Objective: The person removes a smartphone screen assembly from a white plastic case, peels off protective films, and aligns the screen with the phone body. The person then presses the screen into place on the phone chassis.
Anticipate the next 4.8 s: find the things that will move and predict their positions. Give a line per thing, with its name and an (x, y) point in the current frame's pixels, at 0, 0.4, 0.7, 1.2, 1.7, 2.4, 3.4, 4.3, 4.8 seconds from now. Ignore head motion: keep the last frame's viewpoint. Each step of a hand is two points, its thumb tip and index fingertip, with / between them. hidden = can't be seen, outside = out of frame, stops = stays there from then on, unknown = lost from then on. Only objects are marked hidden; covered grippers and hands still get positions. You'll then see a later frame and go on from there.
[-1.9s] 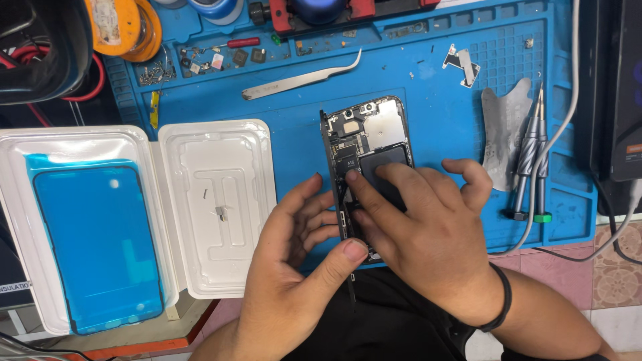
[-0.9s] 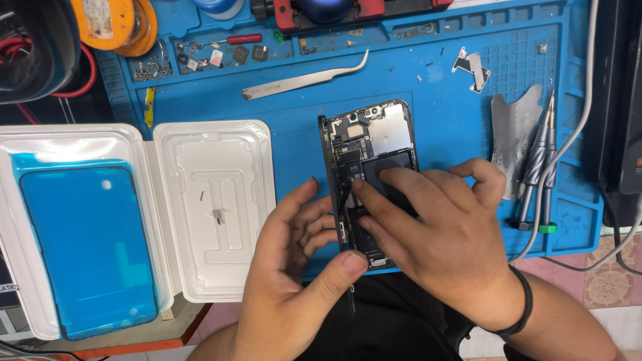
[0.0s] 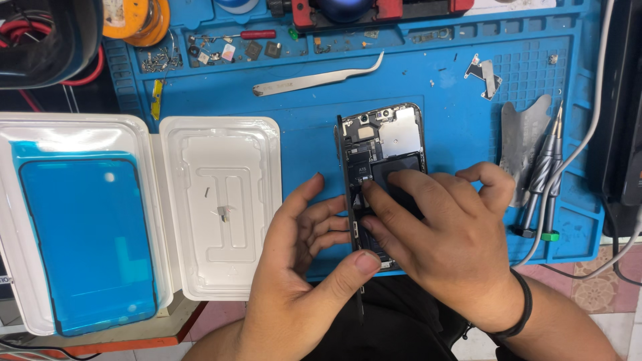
black smartphone screen assembly: (351, 213) (351, 213) (352, 211) (347, 214) (334, 211) (328, 218) (341, 220) (343, 229) (358, 229)
left hand: (368, 263)/(319, 181) (369, 264)/(319, 181) (369, 261)/(319, 179) (364, 262)/(316, 181) (349, 262)/(305, 178) (342, 269)/(303, 181) (364, 272)/(314, 186) (370, 281)/(311, 195) (393, 286)/(325, 198)
right hand: (368, 223)/(371, 189) (366, 225)/(366, 187) (369, 224)/(368, 186) (377, 230)/(367, 184) (369, 225)/(353, 183) (358, 221)/(345, 185) (368, 228)/(362, 188) (369, 235)/(365, 195) (382, 237)/(378, 197)

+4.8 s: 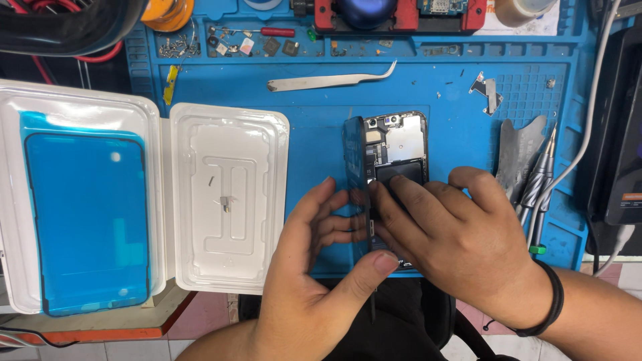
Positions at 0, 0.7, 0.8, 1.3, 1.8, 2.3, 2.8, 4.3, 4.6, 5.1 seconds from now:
left hand: (390, 267)/(330, 182) (386, 265)/(329, 180) (386, 264)/(329, 180) (381, 265)/(326, 176) (374, 268)/(322, 178) (372, 265)/(320, 175) (371, 265)/(321, 174) (366, 268)/(316, 178) (368, 268)/(317, 177) (371, 271)/(317, 179)
right hand: (380, 225)/(381, 186) (375, 236)/(379, 195) (376, 235)/(378, 195) (373, 223)/(374, 190) (368, 224)/(368, 194) (363, 221)/(367, 192) (365, 217)/(368, 191) (359, 227)/(362, 196) (361, 224)/(363, 192) (361, 221)/(365, 189)

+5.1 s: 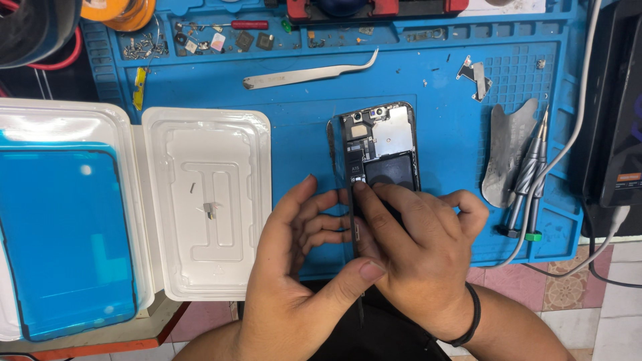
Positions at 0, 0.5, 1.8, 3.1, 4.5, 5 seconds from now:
left hand: (372, 272)/(310, 179) (378, 270)/(311, 178) (375, 269)/(308, 176) (377, 262)/(309, 169) (357, 272)/(297, 178) (359, 273)/(297, 179)
right hand: (359, 219)/(361, 186) (361, 218)/(361, 185) (363, 216)/(364, 188) (364, 211)/(364, 180) (356, 233)/(354, 196) (358, 231)/(355, 197)

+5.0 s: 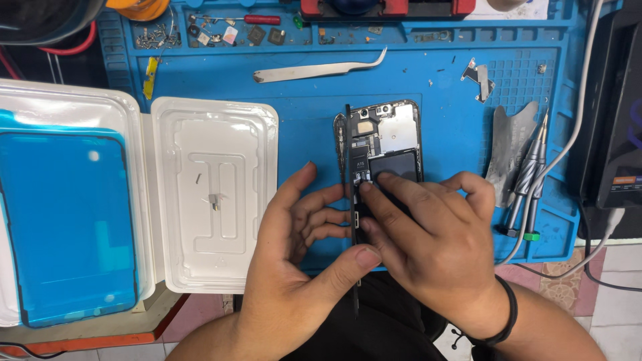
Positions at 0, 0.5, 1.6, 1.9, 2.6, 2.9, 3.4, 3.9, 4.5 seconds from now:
black smartphone screen assembly: (352, 206) (364, 201) (376, 199) (369, 197) (365, 208) (362, 217) (353, 234) (350, 227) (346, 231)
left hand: (368, 258)/(310, 167) (385, 255)/(316, 162) (399, 251)/(327, 167) (391, 245)/(321, 164) (387, 258)/(318, 174) (382, 269)/(314, 182) (372, 286)/(306, 196) (367, 278)/(304, 187) (365, 284)/(300, 193)
right hand: (366, 219)/(365, 185) (371, 209)/(370, 173) (394, 215)/(393, 170) (389, 210)/(388, 172) (385, 221)/(383, 180) (383, 228)/(378, 188) (373, 247)/(371, 207) (367, 234)/(364, 193) (359, 245)/(365, 197)

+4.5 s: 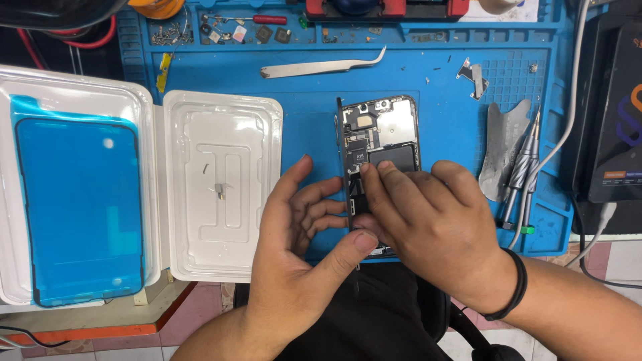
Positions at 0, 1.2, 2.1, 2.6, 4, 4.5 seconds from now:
black smartphone screen assembly: (349, 195) (345, 207) (348, 211) (345, 210) (382, 207) (379, 210)
left hand: (366, 242)/(306, 161) (363, 255)/(304, 170) (365, 260)/(303, 175) (367, 256)/(301, 174) (383, 277)/(312, 187) (379, 283)/(311, 190)
right hand: (361, 212)/(367, 165) (378, 235)/(376, 203) (374, 240)/(371, 201) (371, 237)/(371, 201) (416, 282)/(430, 237) (415, 268)/(424, 228)

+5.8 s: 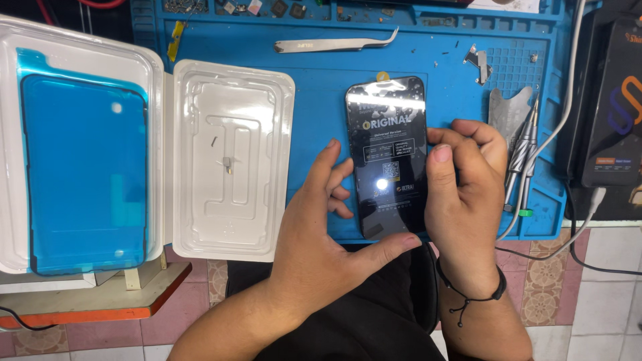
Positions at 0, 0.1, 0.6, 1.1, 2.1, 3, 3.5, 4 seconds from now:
left hand: (411, 252)/(327, 143) (413, 254)/(330, 143) (416, 269)/(339, 152) (416, 268)/(343, 152) (411, 271)/(353, 155) (411, 264)/(362, 156) stops
right hand: (439, 146)/(427, 136) (440, 146)/(427, 136) (447, 152)/(431, 141) (467, 149)/(432, 143) (466, 147)/(431, 141) (463, 146)/(435, 138) (460, 144)/(436, 136) (465, 147)/(435, 136)

